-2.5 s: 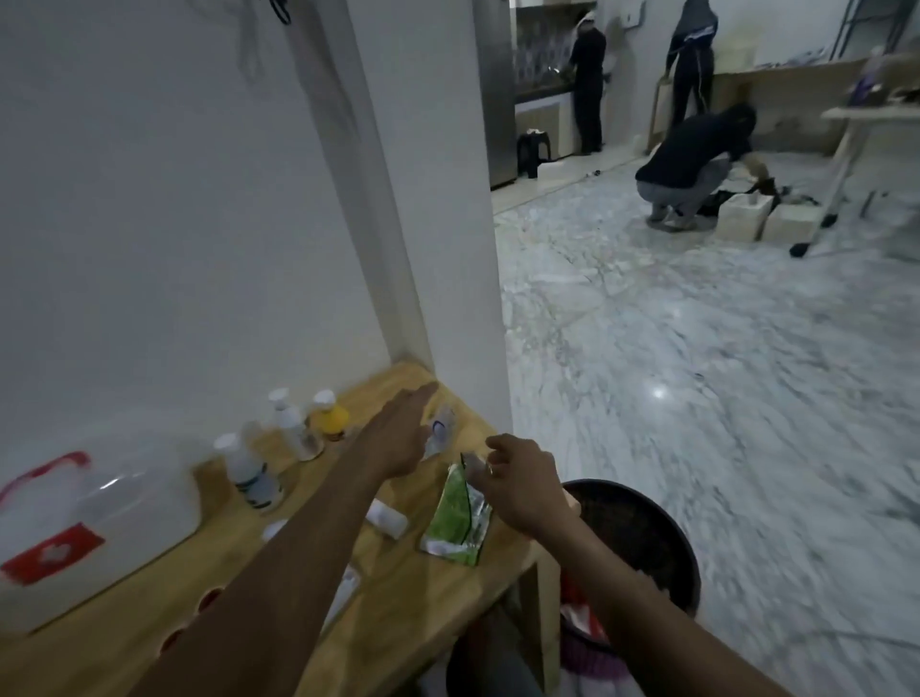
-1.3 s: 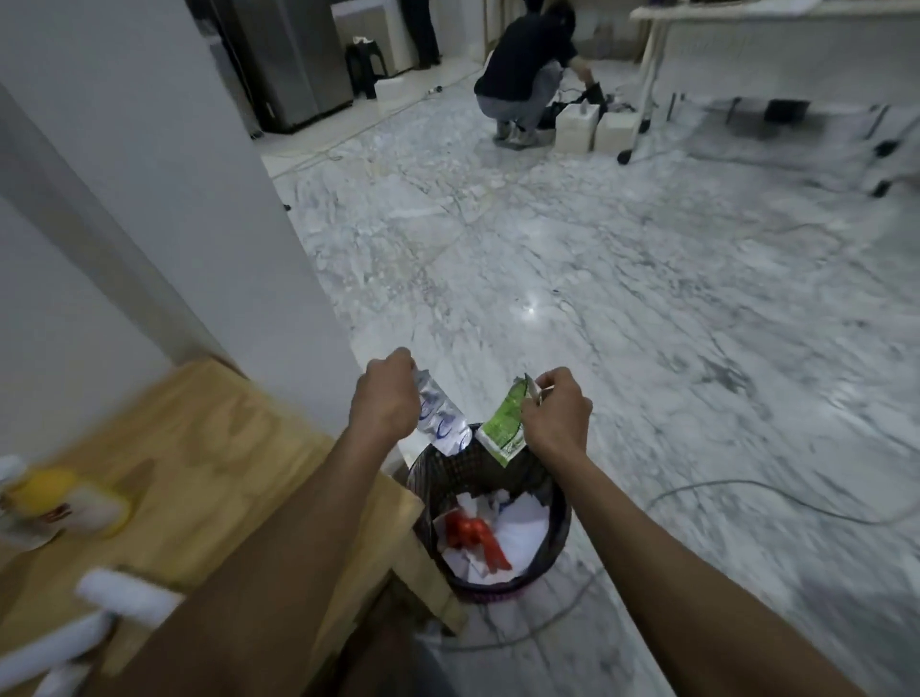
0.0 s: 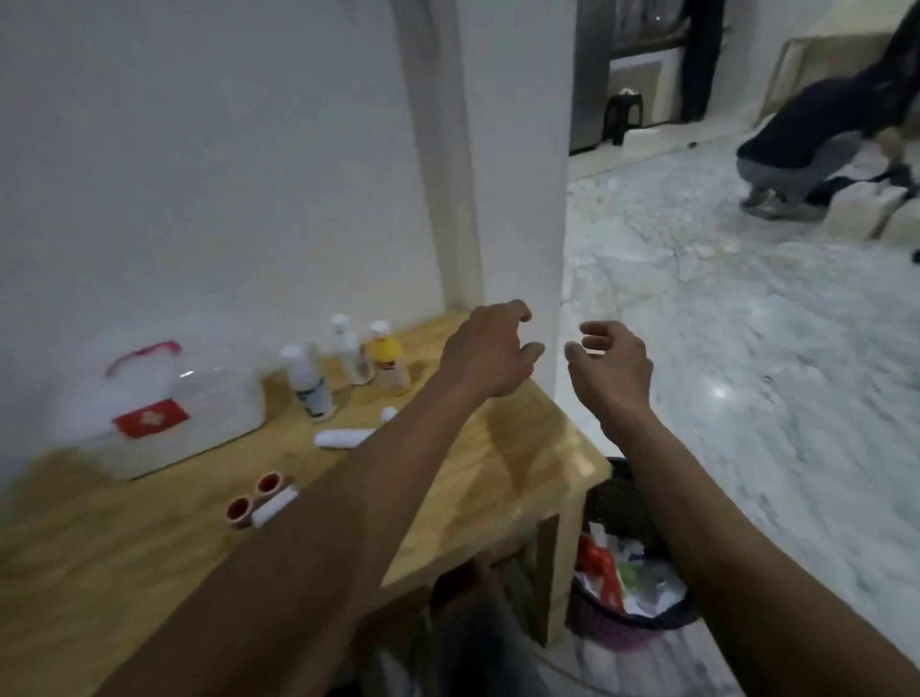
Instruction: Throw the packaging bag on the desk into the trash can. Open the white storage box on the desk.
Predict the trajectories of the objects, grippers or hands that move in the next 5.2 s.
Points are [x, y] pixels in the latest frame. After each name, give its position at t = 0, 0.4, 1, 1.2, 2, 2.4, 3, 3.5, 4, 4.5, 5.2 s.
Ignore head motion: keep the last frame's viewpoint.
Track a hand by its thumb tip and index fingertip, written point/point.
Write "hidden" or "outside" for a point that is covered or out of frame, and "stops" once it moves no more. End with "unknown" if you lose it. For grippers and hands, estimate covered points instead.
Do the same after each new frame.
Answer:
white first aid box with clear lid and red latch: [165, 414] [165, 414] [165, 414] [165, 414] [182, 438] [186, 437] [183, 437] [174, 438] [167, 438] [185, 412] [197, 411]
left hand: [542, 341]/[526, 312] [285, 415]/[276, 395] [68, 399]/[48, 383] [83, 392]/[71, 379] [93, 399]/[93, 379] [96, 405]/[99, 383] [99, 407]/[104, 384] [67, 396]/[53, 379] outside/[4, 391] [83, 406]/[67, 397] [90, 411]/[78, 402]
right hand: [574, 343]/[582, 326] [342, 388]/[341, 377] [158, 365]/[196, 333] [162, 360]/[196, 335] [137, 435]/[217, 435] [147, 439]/[179, 451] [102, 475]/[126, 435] [99, 433]/[123, 427] [75, 381]/[105, 374] [62, 260]/[95, 241] [99, 254]/[130, 254]

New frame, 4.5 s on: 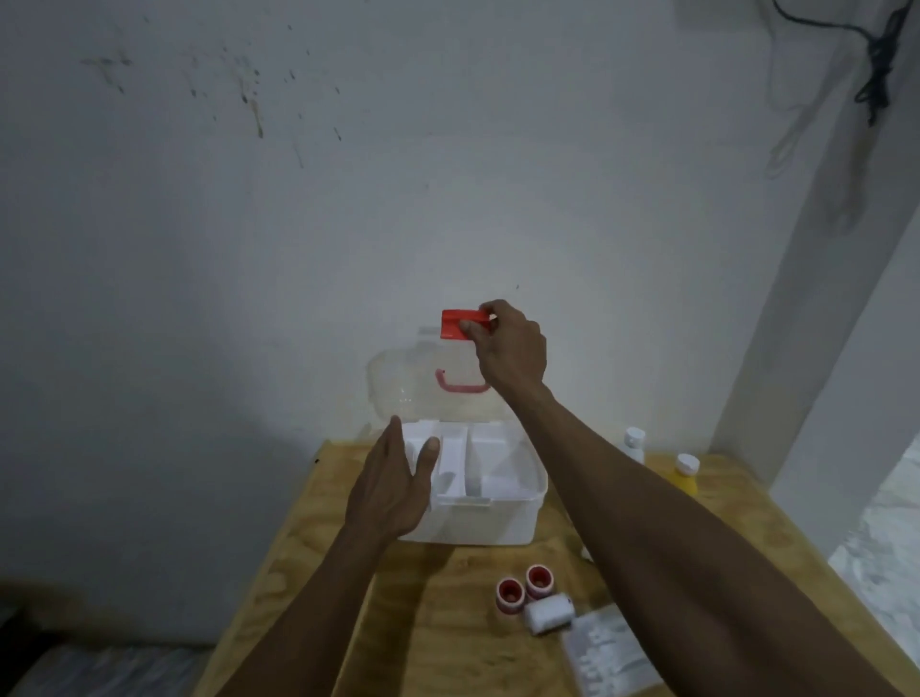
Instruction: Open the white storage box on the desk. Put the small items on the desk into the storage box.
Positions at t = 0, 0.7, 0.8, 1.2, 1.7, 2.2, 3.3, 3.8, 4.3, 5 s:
clear case of cotton swabs: [615, 652] [615, 652] [615, 652] [615, 652] [615, 652] [624, 665] [505, 481] [492, 491] [493, 488] hidden
right hand: [464, 318]/[482, 308] [477, 317]/[485, 319] [476, 315]/[485, 318] [481, 317]/[488, 313] [513, 355]/[512, 342] [616, 691]/[585, 594] [476, 475]/[499, 434] [471, 493]/[489, 459] [477, 473]/[497, 457] [469, 433]/[470, 456]

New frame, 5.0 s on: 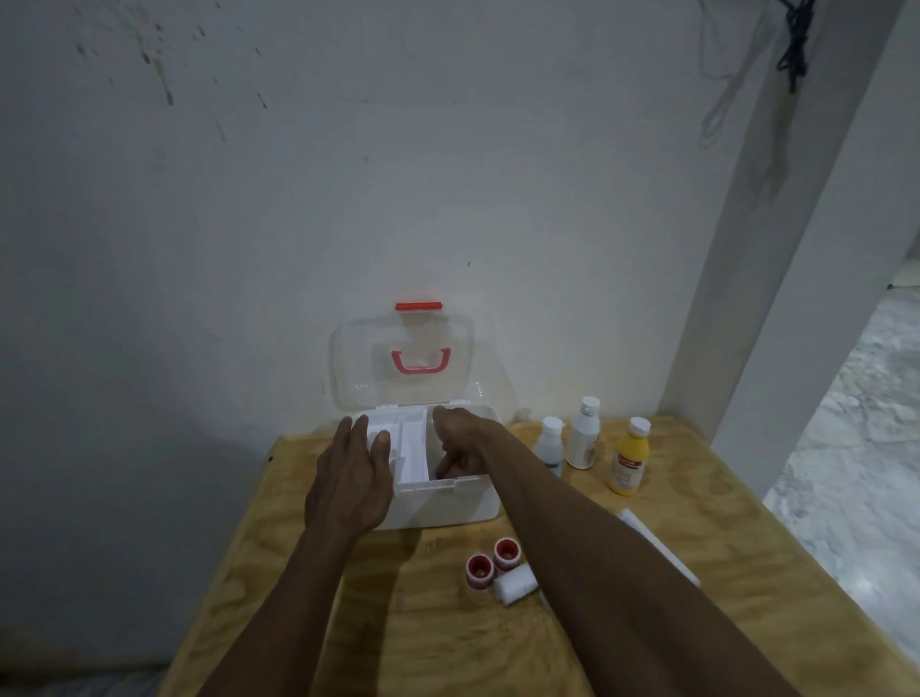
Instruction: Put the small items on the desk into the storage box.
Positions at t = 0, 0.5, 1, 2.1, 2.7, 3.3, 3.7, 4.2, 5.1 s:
red and white tape roll: [480, 571] [480, 571] [480, 571] [466, 571] [361, 431] [363, 430] [360, 437] [367, 443] [367, 443]
red and white tape roll: [507, 553] [507, 553] [507, 553] [501, 555] [417, 425] [383, 423] stops
printed wrapped bandage roll: [566, 597] [566, 597] [566, 597] [566, 597] [566, 597] [566, 597] [566, 597] [566, 597] [589, 606]
left hand: [381, 435]/[360, 416] [381, 434]/[360, 415] [381, 435]/[361, 418] [473, 575]/[474, 561] [368, 435]/[361, 432] [369, 430]/[364, 424] [370, 431]/[362, 424] [439, 475]/[433, 453] [538, 592]/[531, 574]
right hand: [429, 415]/[432, 439] [415, 397]/[405, 435] [422, 396]/[435, 426] [497, 562]/[508, 557] [411, 436]/[419, 428] [374, 424]/[379, 419] [385, 423]/[380, 410] [508, 456]/[492, 441] [581, 599]/[584, 582]

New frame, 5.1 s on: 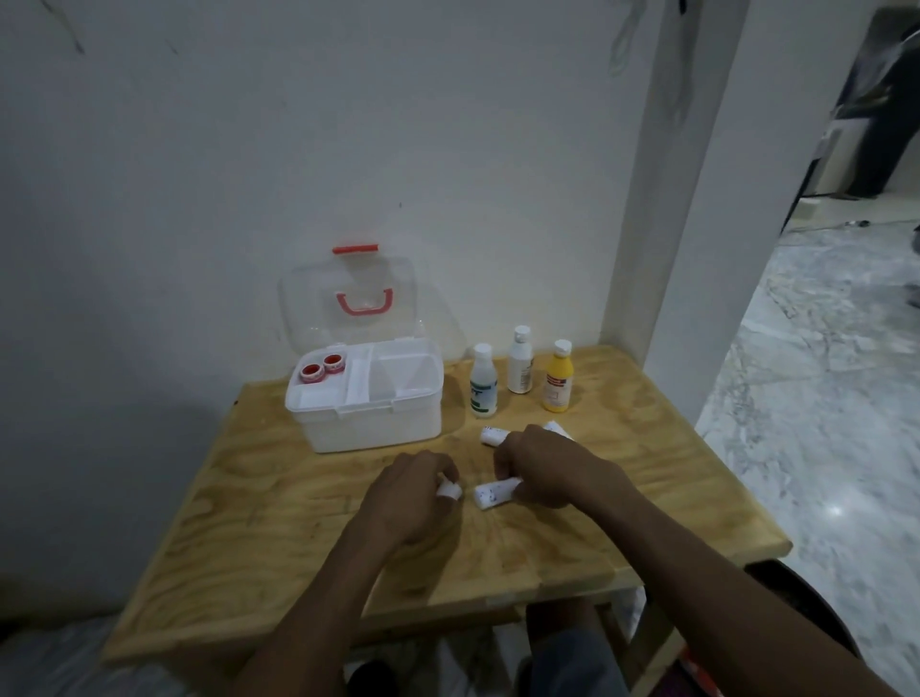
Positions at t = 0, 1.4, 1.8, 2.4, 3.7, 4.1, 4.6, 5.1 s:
short white gauze roll: [448, 489] [323, 391] [321, 390] [313, 395] stops
printed wrapped bandage roll: [502, 492] [355, 381] stops
long white bandage roll: [500, 437] [500, 437] [500, 437] [500, 437] [438, 386] [366, 348] [372, 375] [375, 384]
long white bandage roll: [558, 433] [558, 433] [558, 433] [558, 433] [499, 390] [406, 333] [399, 371] [394, 384]
left hand: [462, 486]/[459, 474] [327, 380]/[318, 367] [327, 376]/[313, 362] [437, 400]/[431, 379] [443, 396]/[443, 347] [376, 341]/[367, 309] [379, 383]/[381, 368] [365, 376]/[382, 374]
right hand: [499, 489]/[501, 475] [352, 374]/[363, 356] [356, 366]/[368, 354] [487, 379]/[487, 372] [495, 382]/[485, 337] [400, 322]/[403, 296] [394, 378]/[394, 360] [399, 385]/[388, 353]

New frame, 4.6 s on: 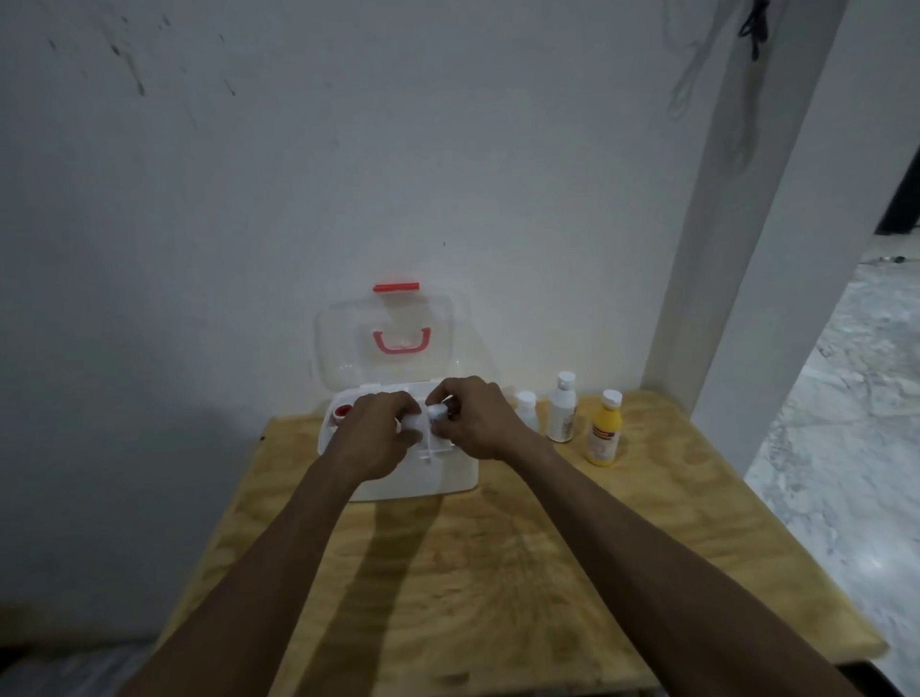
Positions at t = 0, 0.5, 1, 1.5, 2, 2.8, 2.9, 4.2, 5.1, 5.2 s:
long white bandage roll: [438, 420] [432, 433] [439, 439] stops
white bottle with green label: [526, 412] [526, 412] [526, 412] [526, 412] [526, 412] [536, 429] [536, 429] [424, 418] [417, 413] [417, 413]
yellow bottle with white cap: [605, 427] [605, 427] [605, 427] [605, 427] [605, 427] [609, 426] [608, 427] [460, 417] stops
left hand: [417, 432]/[419, 414] [403, 423]/[419, 420] [401, 417]/[419, 415] [399, 415]/[416, 409] [403, 406]/[412, 389] [547, 408]/[534, 374] [546, 413]/[537, 385] [428, 402]/[426, 378] [431, 385]/[416, 368] [412, 377]/[392, 360]
right hand: [433, 427]/[433, 407] [439, 435]/[426, 399] [449, 434]/[428, 400] [449, 434]/[431, 398] [460, 417]/[439, 385] [600, 411]/[610, 379] [605, 409]/[610, 385] [457, 404]/[455, 382] [474, 389]/[462, 363] [489, 374]/[480, 350]

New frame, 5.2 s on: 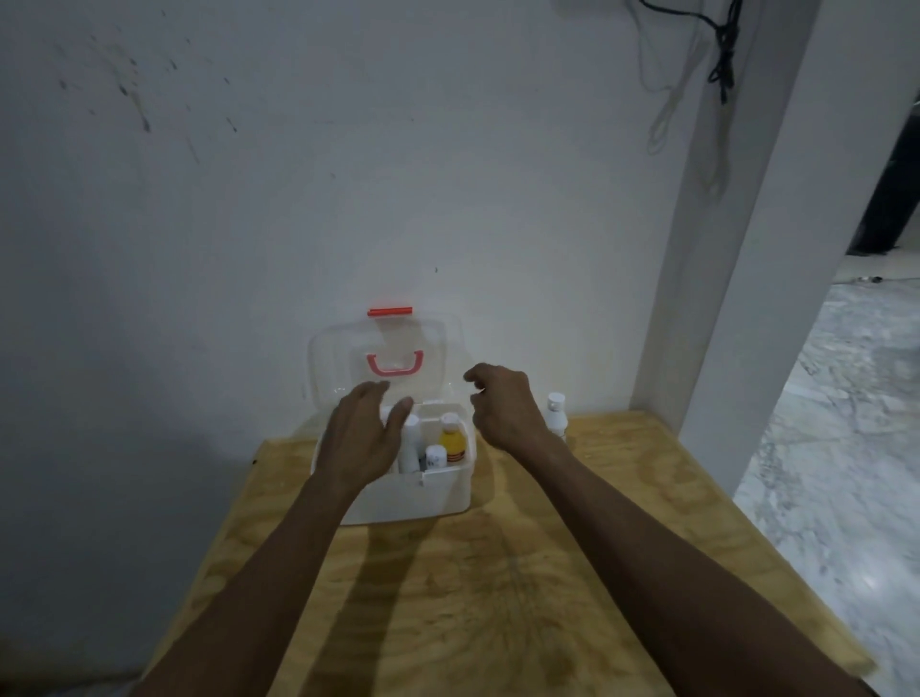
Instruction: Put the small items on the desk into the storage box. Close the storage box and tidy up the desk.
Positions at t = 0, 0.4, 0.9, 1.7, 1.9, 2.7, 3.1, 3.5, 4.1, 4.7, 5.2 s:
white bottle with pale label: [555, 420] [548, 430] [521, 400] [429, 411] [429, 414] [428, 420] [428, 420] [428, 420] [428, 420] hidden hidden
left hand: [405, 400]/[385, 384] [364, 422]/[341, 422] [362, 430]/[337, 419] [356, 431]/[345, 419] [357, 431]/[340, 419] [354, 429]/[339, 418] [357, 430]/[337, 415] [356, 423]/[329, 412] [349, 420]/[308, 394] [312, 408]/[317, 392] [344, 436]/[334, 414]
right hand: [480, 397]/[471, 372] [544, 411]/[540, 390] [529, 373]/[525, 356] [424, 416]/[420, 391] [420, 422]/[422, 398] [416, 327]/[408, 294] [398, 320]/[403, 315] [391, 332]/[401, 318] [392, 376]/[396, 320] [395, 441]/[388, 393] [387, 488]/[392, 465]

